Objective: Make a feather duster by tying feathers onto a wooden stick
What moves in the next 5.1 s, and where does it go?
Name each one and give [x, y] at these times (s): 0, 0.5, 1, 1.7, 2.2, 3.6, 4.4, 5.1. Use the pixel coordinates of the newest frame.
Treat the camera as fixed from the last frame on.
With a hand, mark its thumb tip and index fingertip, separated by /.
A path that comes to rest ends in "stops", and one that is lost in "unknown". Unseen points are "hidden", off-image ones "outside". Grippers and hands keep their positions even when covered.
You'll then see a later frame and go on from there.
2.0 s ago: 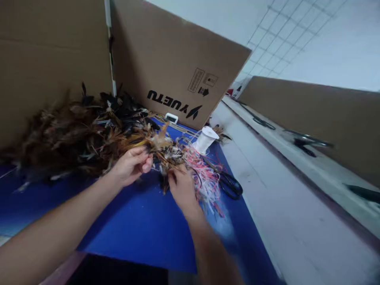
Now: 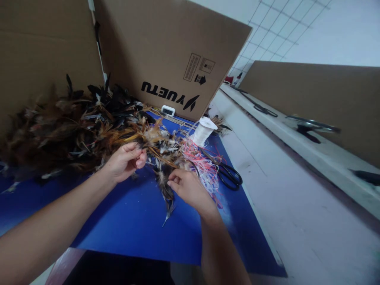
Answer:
bunch of brown feathers: [150, 142] [149, 142] [148, 141] [152, 144] [154, 146] [170, 168] [168, 171] [166, 177]
left hand: [143, 153]/[142, 156] [143, 153]/[141, 157] [143, 151]/[141, 156] [146, 153]/[142, 157] [147, 155]/[143, 158] [161, 167]/[158, 168] [158, 166]/[160, 169] [158, 174]/[162, 176]
right hand: [173, 183]/[169, 183] [165, 181]/[166, 179] [169, 172]/[169, 173] [176, 169]/[179, 160] [180, 171]/[180, 157] [171, 172]/[173, 164] [182, 169]/[183, 164] [171, 176]/[168, 169]

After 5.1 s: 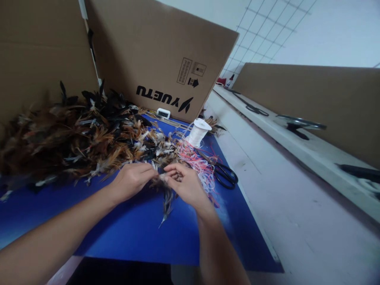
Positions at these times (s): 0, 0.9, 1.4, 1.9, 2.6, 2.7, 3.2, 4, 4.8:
bunch of brown feathers: [161, 179] [161, 180] [162, 177] [161, 167] [147, 150] [147, 151] [147, 150] [147, 151] [162, 168]
long dark feather: [167, 204] [167, 204] [167, 204] [167, 204] [167, 204] [167, 204] [165, 209] [166, 206] [184, 156]
left hand: [154, 176]/[158, 178] [156, 179]/[159, 182] [155, 175]/[159, 177] [152, 164]/[148, 171] [143, 158]/[140, 160] [143, 158]/[139, 160] [143, 158]/[139, 160] [143, 158]/[139, 161] [155, 167]/[154, 172]
right hand: [166, 178]/[164, 171] [166, 179]/[163, 173] [167, 174]/[169, 168] [180, 164]/[180, 162] [170, 192]/[169, 193] [168, 198]/[171, 198] [170, 198]/[169, 200] [167, 196]/[168, 197] [180, 162]/[185, 166]

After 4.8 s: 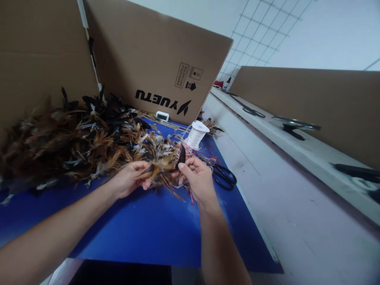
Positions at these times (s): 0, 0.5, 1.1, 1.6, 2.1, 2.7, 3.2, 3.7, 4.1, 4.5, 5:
bunch of brown feathers: [160, 170] [159, 164] [160, 164] [162, 168] [166, 175] [161, 179] stops
long dark feather: [181, 158] [180, 156] [171, 163] [178, 163] [209, 163] [187, 167] stops
left hand: [154, 169]/[153, 174] [153, 169]/[151, 168] [152, 170]/[151, 168] [154, 172]/[153, 172] [155, 173]/[156, 177] [151, 177]/[157, 178] [150, 178]/[157, 178] [151, 179]/[159, 178] stops
right hand: [178, 164]/[183, 168] [176, 164]/[182, 168] [161, 173]/[160, 174] [167, 170]/[168, 171] [184, 163]/[186, 162] [168, 172]/[169, 170] [167, 175]/[168, 173] [166, 176]/[169, 174] [166, 177]/[169, 174] [167, 178]/[170, 173] [167, 174]/[170, 173]

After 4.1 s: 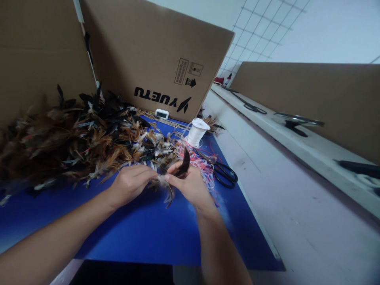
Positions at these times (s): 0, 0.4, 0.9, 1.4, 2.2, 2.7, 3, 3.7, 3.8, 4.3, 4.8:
bunch of brown feathers: [162, 180] [163, 182] [163, 179] [162, 166] [137, 140] [134, 136] [135, 136] [157, 157] [158, 160] [163, 174] [159, 176]
long dark feather: [184, 165] [184, 163] [185, 164] [177, 153] [152, 125] [151, 122] [150, 123] [166, 145] [166, 147] hidden hidden
slender brown feather: hidden hidden hidden hidden hidden hidden [161, 175] [195, 158] [199, 158] [186, 164] [179, 174]
left hand: [151, 178]/[158, 178] [153, 180]/[159, 180] [154, 178]/[159, 178] [148, 162]/[148, 165] [135, 153]/[133, 152] [133, 149]/[131, 150] [133, 150]/[130, 150] [144, 157]/[143, 159] [146, 159]/[144, 161] [153, 172]/[151, 176] [155, 172]/[152, 177]
right hand: [166, 176]/[169, 173] [167, 177]/[170, 172] [167, 173]/[170, 172] [197, 157]/[191, 163] [162, 174]/[159, 175] [154, 179]/[153, 182] [159, 172]/[160, 172] [185, 162]/[188, 159] [188, 161]/[190, 159] [179, 168]/[178, 165] [169, 179]/[167, 180]

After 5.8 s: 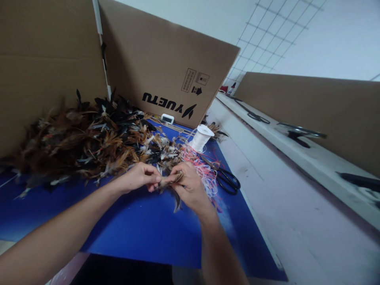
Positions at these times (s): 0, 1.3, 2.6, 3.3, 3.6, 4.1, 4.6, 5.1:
bunch of brown feathers: [169, 183] [167, 184] [167, 184] [167, 185] [168, 177] [151, 155] [123, 131] [126, 121]
long dark feather: hidden hidden hidden hidden hidden [167, 160] [148, 131] [149, 120]
left hand: [164, 180]/[159, 185] [164, 179]/[160, 184] [164, 179]/[160, 184] [163, 179]/[160, 185] [159, 174]/[156, 179] [146, 162]/[141, 166] [129, 142]/[123, 147] [130, 135]/[127, 135]
right hand: [170, 180]/[165, 182] [170, 180]/[165, 181] [173, 180]/[166, 182] [169, 181]/[164, 182] [178, 175]/[175, 170] [188, 164]/[185, 162] [170, 176]/[165, 177] [157, 183]/[154, 184]

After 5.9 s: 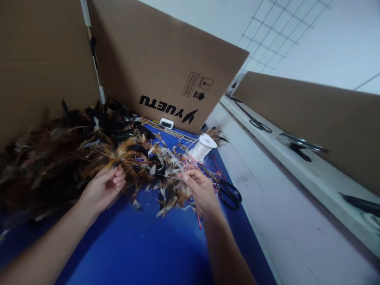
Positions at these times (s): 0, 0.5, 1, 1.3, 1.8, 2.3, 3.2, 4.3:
bunch of brown feathers: [114, 158] [118, 159] [122, 162] [124, 166] [128, 170] [133, 172] [152, 172] [155, 180]
long dark feather: [138, 149] [139, 152] [143, 156] [145, 159] [148, 164] [152, 166] [169, 166] [174, 174]
white plastic string: [177, 174] [200, 186] [174, 219] [180, 212] [185, 213] [208, 187] [184, 216] [196, 240]
left hand: [120, 170]/[116, 168] [122, 173]/[119, 172] [126, 178]/[119, 178] [128, 181]/[119, 181] [132, 186]/[122, 184] [136, 189]/[128, 184] [154, 190]/[149, 187] [160, 196]/[151, 195]
right hand: [183, 176]/[183, 177] [208, 183]/[208, 184] [190, 221]/[187, 224] [196, 213]/[192, 213] [194, 208]/[191, 209] [212, 184]/[210, 177] [196, 220]/[188, 217] [229, 192]/[225, 191]

